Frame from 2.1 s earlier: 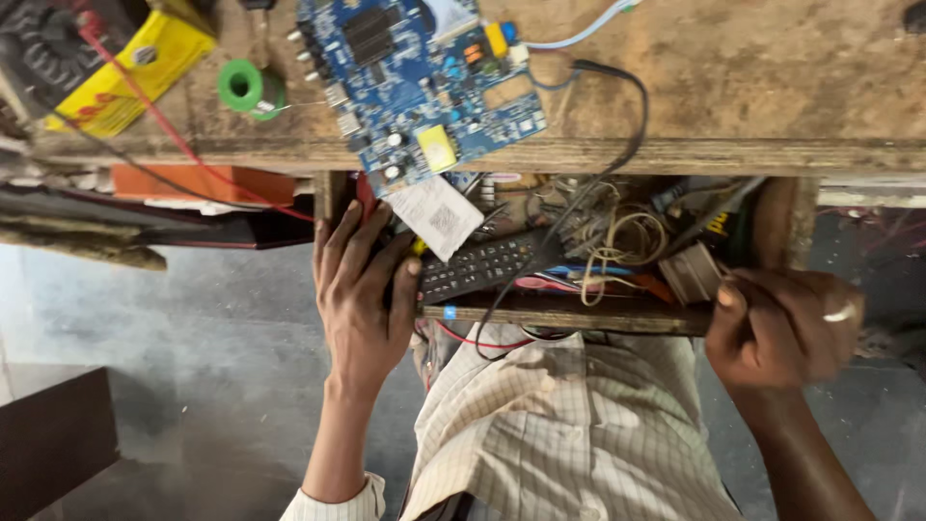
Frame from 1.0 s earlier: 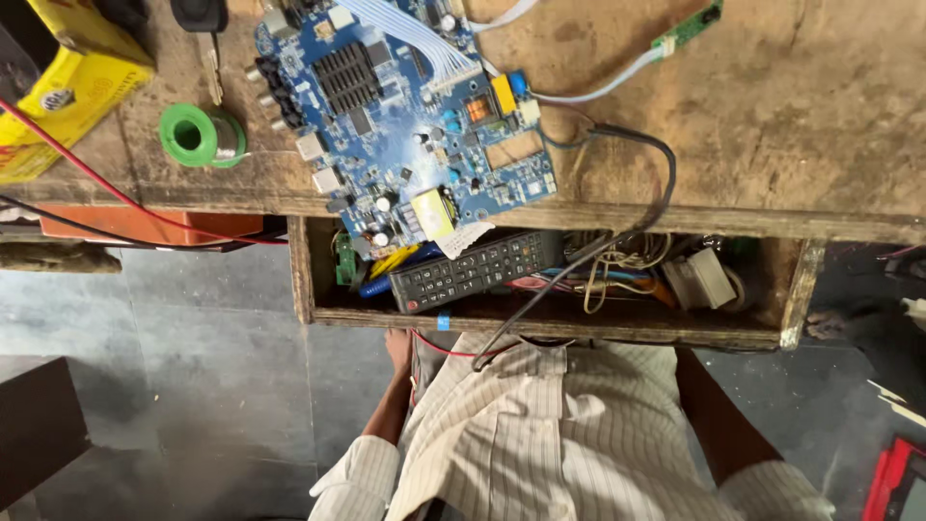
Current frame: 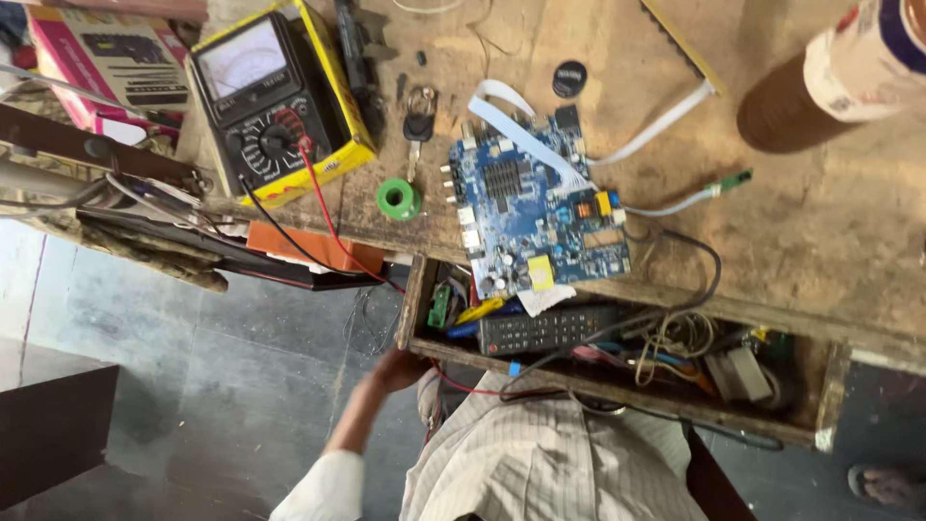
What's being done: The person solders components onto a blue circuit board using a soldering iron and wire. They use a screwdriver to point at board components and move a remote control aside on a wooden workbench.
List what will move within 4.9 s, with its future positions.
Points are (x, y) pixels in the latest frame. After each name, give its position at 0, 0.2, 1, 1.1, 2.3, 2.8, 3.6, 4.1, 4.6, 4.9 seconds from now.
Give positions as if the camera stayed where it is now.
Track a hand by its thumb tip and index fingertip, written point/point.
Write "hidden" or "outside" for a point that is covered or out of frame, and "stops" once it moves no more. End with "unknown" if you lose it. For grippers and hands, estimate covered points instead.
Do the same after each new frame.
blue circuit board: (535, 205) (535, 205) (535, 205) (535, 205) (535, 205) (535, 205) (527, 229) stops
soldering iron: hidden hidden hidden hidden outside (770, 511) (663, 338) (672, 272) (680, 326) (681, 335)
left hand: (442, 358)/(429, 359) (376, 445)/(386, 416) outside outside outside (490, 300)/(492, 286) (547, 258)/(554, 244) stops
right hand: (701, 386)/(708, 382) (705, 383)/(711, 380) (663, 449)/(664, 436) (646, 450)/(648, 435) outside/(717, 506) (736, 446)/(751, 400) (607, 307)/(620, 286) (644, 320)/(733, 233) (641, 349)/(658, 308) (650, 336)/(643, 288)

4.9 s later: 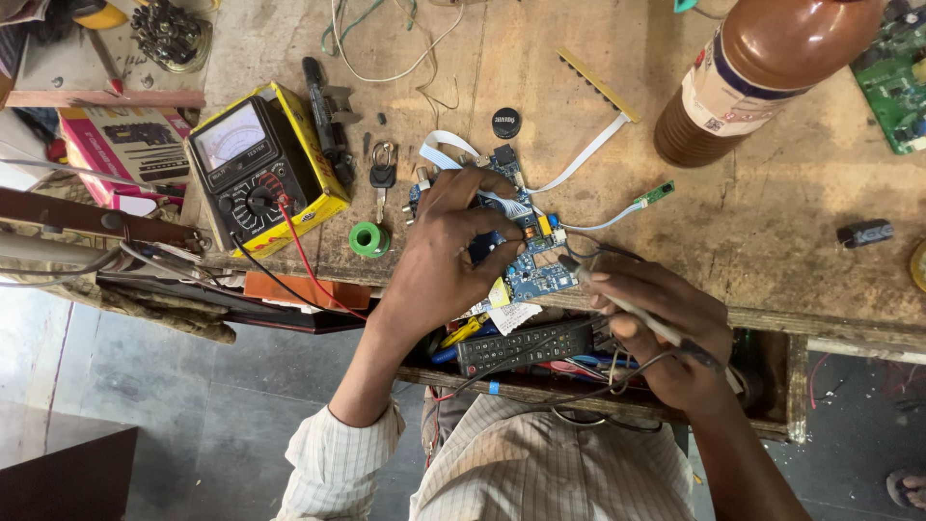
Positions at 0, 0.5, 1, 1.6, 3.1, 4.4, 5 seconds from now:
soldering iron: (639, 314) (610, 305) stops
right hand: (611, 317)/(603, 275) (584, 302)/(581, 274) stops

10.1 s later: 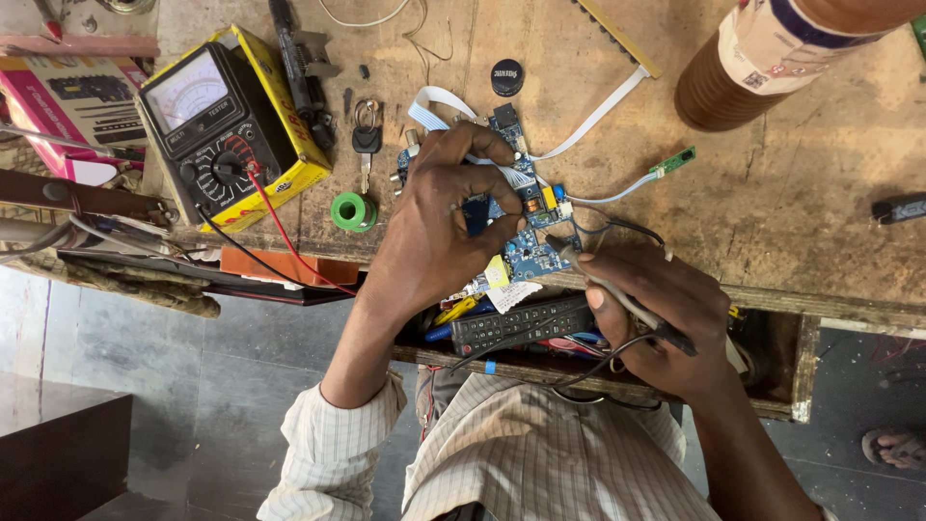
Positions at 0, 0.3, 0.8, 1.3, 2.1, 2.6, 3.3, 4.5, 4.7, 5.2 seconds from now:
soldering iron: (618, 294) (616, 293) (618, 297) (619, 295) (619, 296) (618, 297) (619, 298) (635, 256) (625, 245) (615, 249)
left hand: (514, 226)/(512, 213) (515, 227)/(511, 213) (514, 226)/(510, 214) (515, 226)/(510, 214) (514, 226)/(510, 214) (516, 227)/(510, 215) (517, 228)/(510, 214) (463, 208)/(403, 145) (468, 207)/(402, 137) (443, 202)/(409, 142)
right hand: (592, 286)/(585, 258) (590, 289)/(585, 258) (592, 289)/(585, 263) (591, 287)/(587, 258) (592, 289)/(587, 260) (590, 288)/(585, 260) (593, 288)/(586, 261) (597, 262)/(607, 223) (588, 263)/(599, 214) (593, 284)/(589, 223)

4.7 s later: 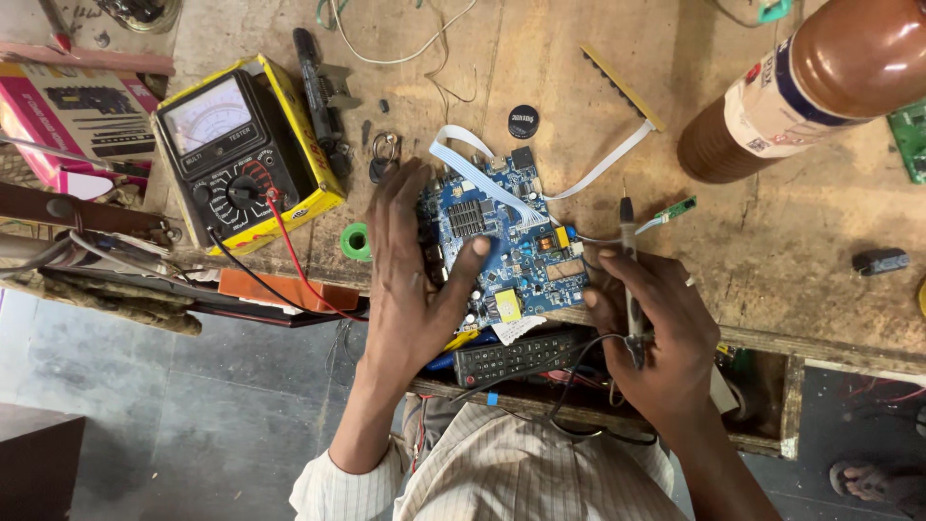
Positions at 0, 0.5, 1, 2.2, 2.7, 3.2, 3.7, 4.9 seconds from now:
soldering iron: (631, 282) (619, 284) (616, 283) (647, 317) (629, 338) (617, 340) stops
left hand: (482, 240)/(423, 170) (456, 233)/(429, 175) (455, 238)/(426, 206) (454, 242)/(426, 222) stops
right hand: (593, 296)/(607, 252) (595, 316)/(596, 259) (586, 297)/(591, 257) (623, 318)/(639, 274) (591, 316)/(597, 285) (578, 312)/(579, 288) stops

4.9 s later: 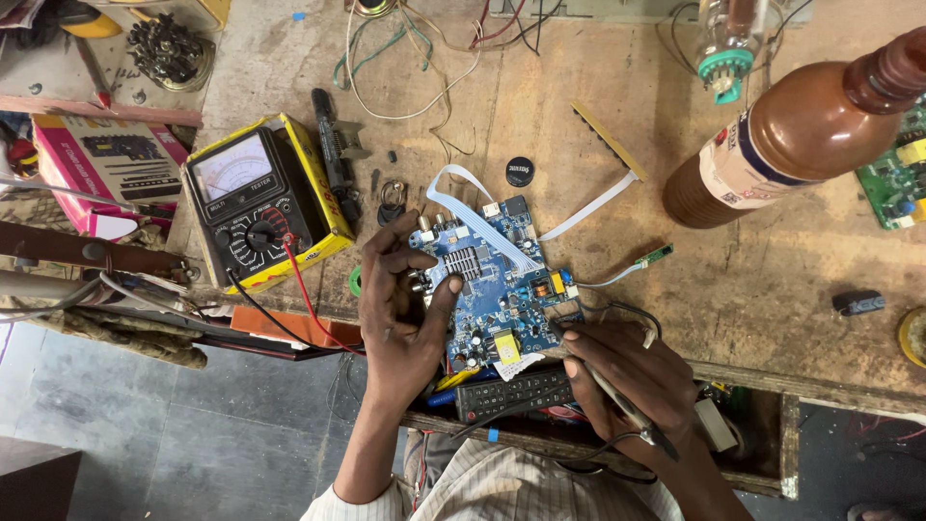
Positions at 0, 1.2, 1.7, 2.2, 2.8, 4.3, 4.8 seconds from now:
soldering iron: (608, 385) (609, 376) (608, 376) (599, 384) (597, 383) (610, 382) (621, 332)
right hand: (571, 356)/(569, 333) (572, 350)/(572, 322) (571, 353)/(569, 326) (559, 358)/(558, 338) (558, 359)/(559, 336) (574, 354)/(576, 330) (581, 317)/(590, 294)

